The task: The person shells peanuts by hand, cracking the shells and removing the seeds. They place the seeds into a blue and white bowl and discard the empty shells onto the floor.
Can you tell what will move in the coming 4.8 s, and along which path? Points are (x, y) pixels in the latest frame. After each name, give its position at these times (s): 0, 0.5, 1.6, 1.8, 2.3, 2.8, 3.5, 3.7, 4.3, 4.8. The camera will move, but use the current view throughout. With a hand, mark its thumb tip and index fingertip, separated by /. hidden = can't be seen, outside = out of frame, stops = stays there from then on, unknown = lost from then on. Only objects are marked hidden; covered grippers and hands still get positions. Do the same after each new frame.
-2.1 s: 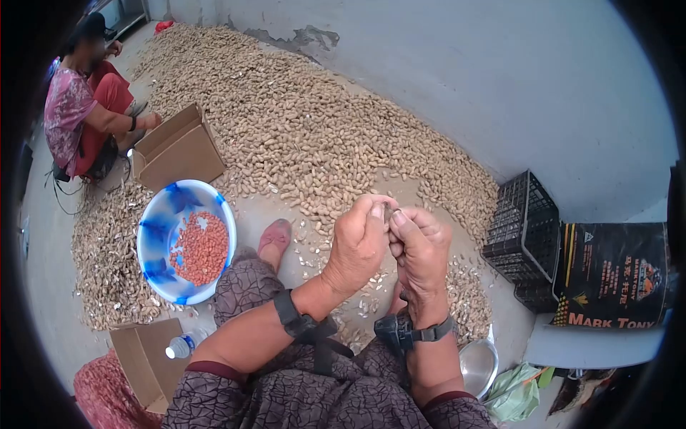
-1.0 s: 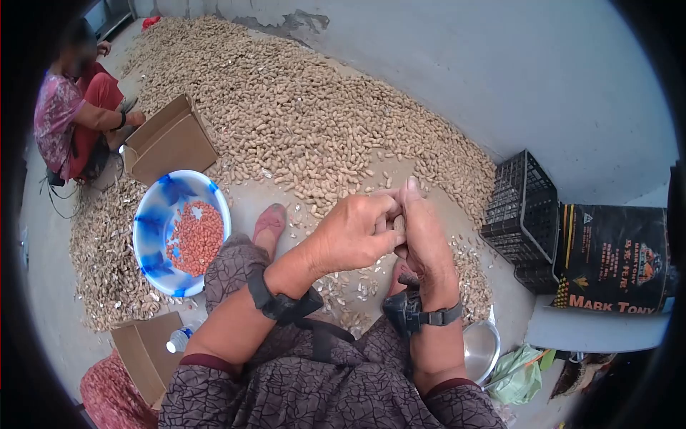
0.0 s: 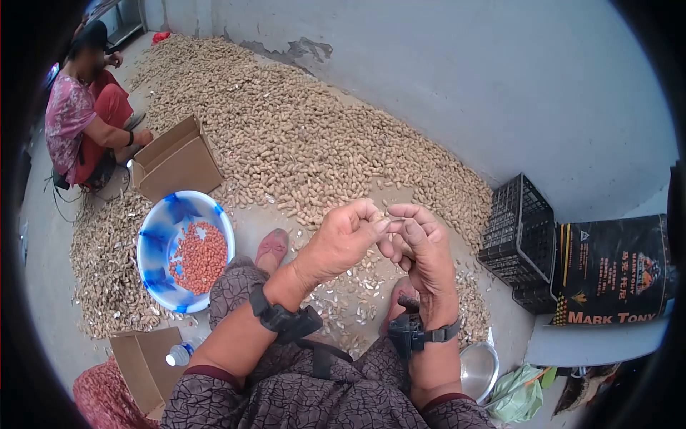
peanut pod: (390, 222) (394, 232) (382, 219) (381, 221) (376, 229) (375, 221) hidden hidden hidden hidden
peanut pod: hidden hidden hidden hidden hidden hidden hidden (413, 262) (390, 231) (398, 235)
left hand: (387, 223)/(389, 229) (384, 254)/(406, 243) (375, 217)/(387, 213) (373, 219)/(386, 219) (368, 209)/(384, 217) (371, 209)/(385, 223) (371, 220)/(380, 230) (402, 249)/(408, 254) (391, 241)/(386, 242) (401, 243)/(412, 230)
right hand: (402, 219)/(392, 214) (386, 235)/(370, 221) (383, 224)/(378, 220) (382, 223)/(379, 227) (387, 220)/(382, 221) (394, 246)/(388, 241) (406, 235)/(398, 249) (430, 204)/(394, 227) (414, 217)/(392, 227) (392, 242)/(377, 223)

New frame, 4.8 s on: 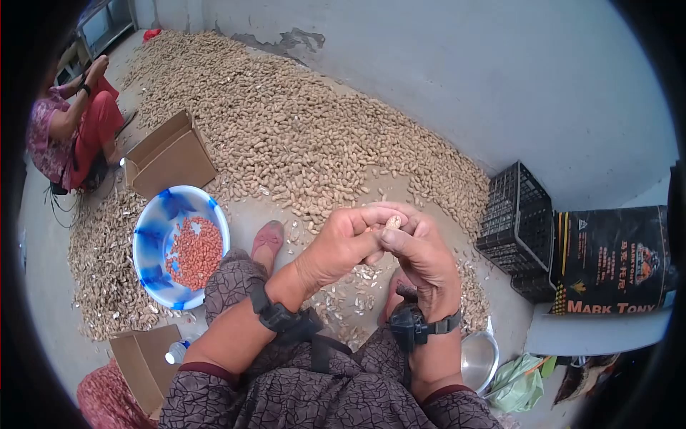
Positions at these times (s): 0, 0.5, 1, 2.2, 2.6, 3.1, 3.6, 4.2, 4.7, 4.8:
peanut pod: (393, 223) (401, 225) (403, 222) (387, 208) (383, 206) (375, 207) (389, 207) (376, 209) (372, 230) hidden
left hand: (397, 231)/(409, 218) (396, 244)/(408, 221) (390, 245)/(407, 222) (384, 211)/(397, 198) (376, 207)/(393, 200) (366, 195)/(378, 212) (375, 210)/(387, 221) (374, 221)/(373, 239) (339, 216)/(350, 225) (328, 205)/(337, 222)
right hand: (387, 230)/(371, 211) (397, 230)/(378, 212) (397, 229)/(381, 204) (395, 211)/(387, 212) (393, 205)/(387, 212) (385, 212)/(379, 210) (391, 213)/(388, 213) (383, 213)/(379, 216) (384, 216)/(384, 219) (361, 256)/(367, 264)

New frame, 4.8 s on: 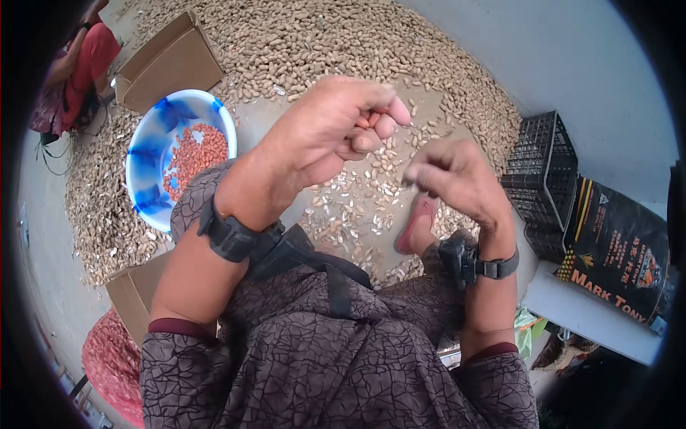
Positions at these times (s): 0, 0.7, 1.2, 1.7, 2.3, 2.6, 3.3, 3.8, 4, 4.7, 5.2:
peanut pod: hidden hidden hidden hidden hidden hidden (413, 96) (427, 110) (431, 107) (476, 115) (498, 140)
handful of red peanut seeds: (368, 120) (361, 100) (354, 83) hidden hidden hidden hidden hidden hidden hidden hidden
left hand: (390, 94)/(400, 118) (361, 67)/(376, 84) (359, 63)/(360, 82) (349, 50)/(350, 70) (306, 53)/(313, 76) (312, 44)/(323, 65) (172, 53)/(186, 63) (290, 57)/(306, 52) (415, 123)/(432, 112) (475, 115)/(486, 121) (477, 149)/(501, 127)
right hand: (414, 169)/(420, 180) (370, 187)/(374, 184) (377, 180)/(376, 184) (364, 176)/(364, 181) (339, 163)/(341, 159) (339, 162)/(337, 162) (421, 100)/(416, 105) (436, 119)/(428, 119) (442, 115)/(440, 112) (499, 127)/(486, 109) (503, 151)/(482, 118)

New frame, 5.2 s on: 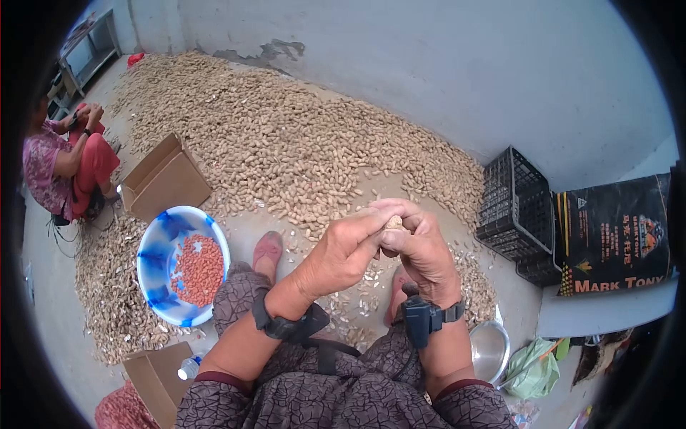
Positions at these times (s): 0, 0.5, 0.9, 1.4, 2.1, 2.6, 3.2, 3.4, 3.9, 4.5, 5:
peanut pod: (393, 223) (388, 215) (388, 211) (380, 211) (371, 223) (370, 230) (381, 223) (378, 226) (382, 224) (382, 235) (368, 244)
left hand: (381, 234)/(399, 210) (375, 237)/(399, 212) (383, 215)/(395, 203) (372, 209)/(382, 207) (359, 218)/(370, 218) (361, 213)/(370, 228) (388, 239)/(374, 243) (389, 239)/(376, 247) (376, 227)/(382, 229) (372, 236)/(376, 240) (363, 245)/(372, 250)
right hand: (388, 233)/(376, 211) (383, 219)/(376, 221) (390, 211)/(389, 216) (387, 214)/(383, 221) (377, 231)/(380, 230) (378, 240)/(377, 234) (394, 226)/(389, 230) (390, 229)/(386, 231) (395, 231)/(390, 225) (387, 239)/(382, 233) (366, 247)/(366, 245)

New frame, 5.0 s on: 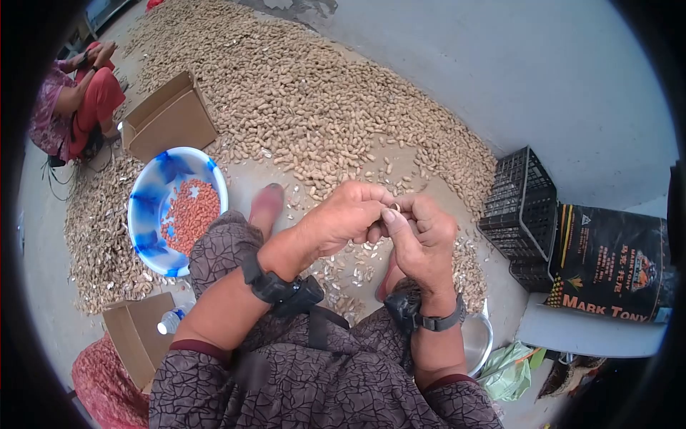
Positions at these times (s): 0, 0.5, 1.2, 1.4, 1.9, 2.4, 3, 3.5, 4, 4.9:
peanut pod: hidden (416, 230) (399, 201) (404, 201) (405, 202) (407, 206) (414, 203) (408, 193) (389, 187) (399, 193)
left hand: (387, 210)/(395, 216) (404, 217)/(413, 217) (396, 198)/(401, 205) (398, 199)/(405, 207) (398, 195)/(412, 209) (397, 209)/(416, 204) (404, 226)/(426, 217) (397, 193)/(414, 198) (382, 185)/(395, 187) (391, 190)/(394, 201)
right hand: (391, 212)/(391, 210) (435, 181)/(396, 212) (406, 204)/(404, 192) (406, 207)/(409, 200) (400, 213)/(408, 199) (397, 211)/(404, 190) (405, 208)/(387, 195) (404, 200)/(383, 188) (395, 188)/(391, 194) (405, 191)/(403, 186)

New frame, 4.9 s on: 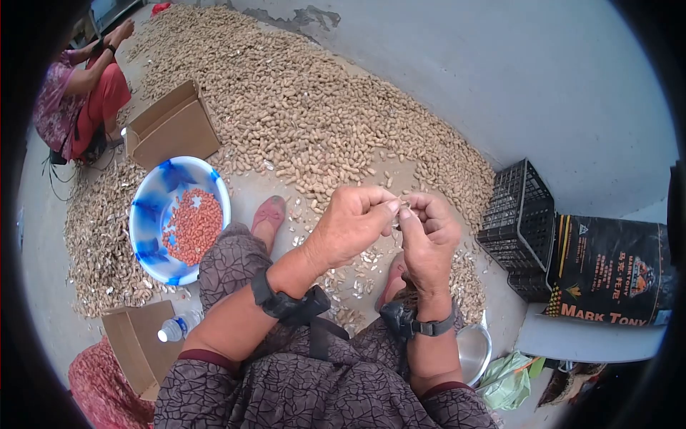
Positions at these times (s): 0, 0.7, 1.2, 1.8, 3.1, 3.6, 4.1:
left hand: (395, 206)/(397, 216) (387, 221)/(396, 222) (368, 209)/(385, 205) (406, 251)/(410, 242) (396, 213)/(399, 215) (399, 211)/(409, 201) (399, 215)/(411, 216)
right hand: (408, 206)/(405, 202) (399, 212)/(395, 213) (430, 198)/(410, 226) (422, 193)/(390, 218) (408, 220)/(407, 207) (414, 215)/(412, 214) (396, 229)/(391, 201)

